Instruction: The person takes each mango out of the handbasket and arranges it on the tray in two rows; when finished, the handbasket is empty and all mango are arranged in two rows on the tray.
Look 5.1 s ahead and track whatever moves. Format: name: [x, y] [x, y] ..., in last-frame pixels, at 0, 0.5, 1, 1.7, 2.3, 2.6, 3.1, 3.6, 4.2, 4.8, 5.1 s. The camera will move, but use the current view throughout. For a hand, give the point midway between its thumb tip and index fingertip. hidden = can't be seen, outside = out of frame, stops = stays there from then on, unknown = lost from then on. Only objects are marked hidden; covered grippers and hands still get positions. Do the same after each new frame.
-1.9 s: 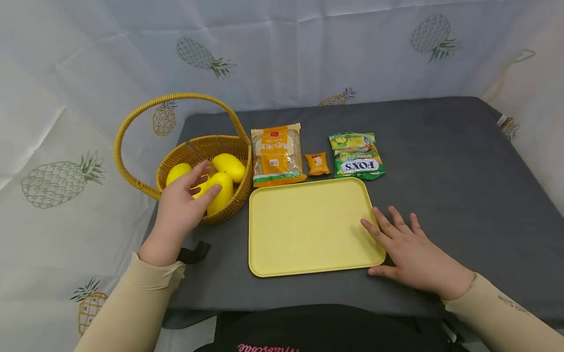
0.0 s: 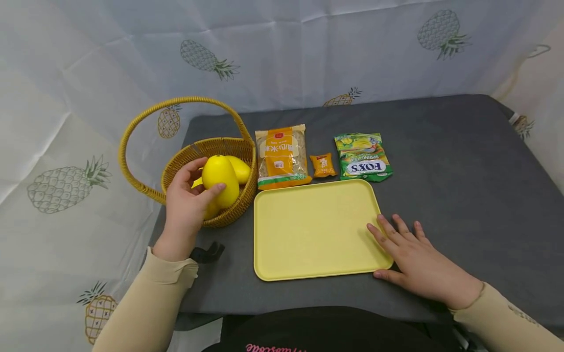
yellow mango: [220, 181] [248, 198] [268, 207] [278, 210] stops
yellow mango: [212, 209] [212, 209] [212, 209] [212, 209] [212, 209] [212, 209] [212, 209] [212, 209] [212, 209] [212, 209] [224, 190]
left hand: [214, 171] [241, 189] [262, 197] [275, 196] [277, 190] [277, 189] [273, 194] [242, 189] [209, 170] [212, 177] [220, 185]

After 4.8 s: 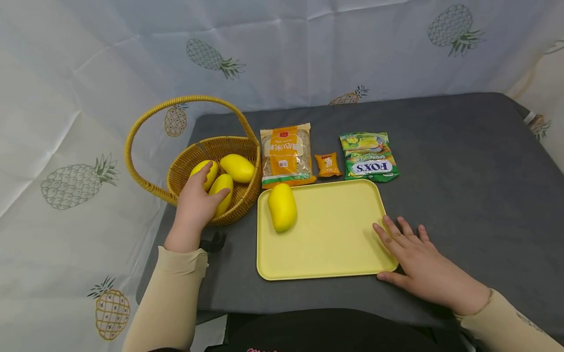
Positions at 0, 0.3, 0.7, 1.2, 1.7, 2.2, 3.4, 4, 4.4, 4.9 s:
yellow mango: [222, 194] [221, 190] [222, 189] [218, 183] [235, 179] [285, 191] [348, 200] [343, 199] [339, 200] [335, 199]
left hand: [216, 176] [224, 184] [224, 184] [217, 175] [229, 173] [280, 184] [347, 186] [343, 184] [332, 184] [331, 186]

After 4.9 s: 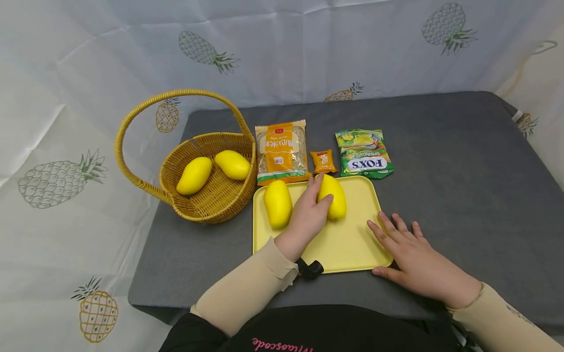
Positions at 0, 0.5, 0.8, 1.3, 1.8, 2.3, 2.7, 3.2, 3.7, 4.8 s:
left hand: [328, 183] [332, 186] [334, 187] [294, 187] [222, 140] [233, 149] [236, 165] [235, 168] [235, 161] [235, 160]

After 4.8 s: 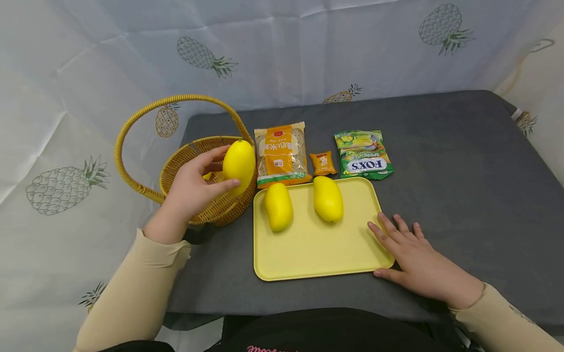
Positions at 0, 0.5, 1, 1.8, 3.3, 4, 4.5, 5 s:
yellow mango: [239, 167] [257, 213] [267, 241] [283, 250] [296, 255] stops
left hand: [234, 163] [252, 209] [264, 237] [285, 247] [283, 245] [231, 193] [199, 149] [186, 141]

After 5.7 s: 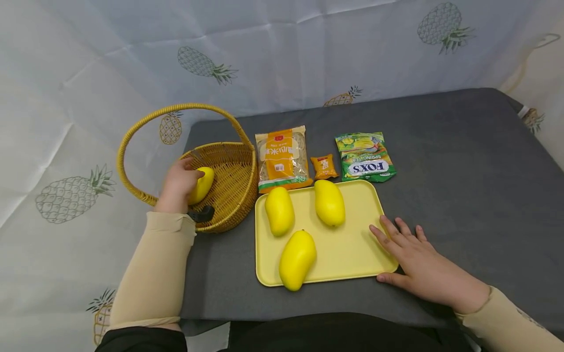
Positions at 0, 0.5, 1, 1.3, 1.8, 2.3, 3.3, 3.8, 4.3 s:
yellow mango: [201, 185] [204, 183] [206, 174] [198, 164] [193, 166] [230, 193] [348, 234] [363, 243] [363, 245]
left hand: [191, 163] [199, 169] [201, 159] [192, 149] [186, 154] [225, 185] [353, 228] [369, 237] [369, 240]

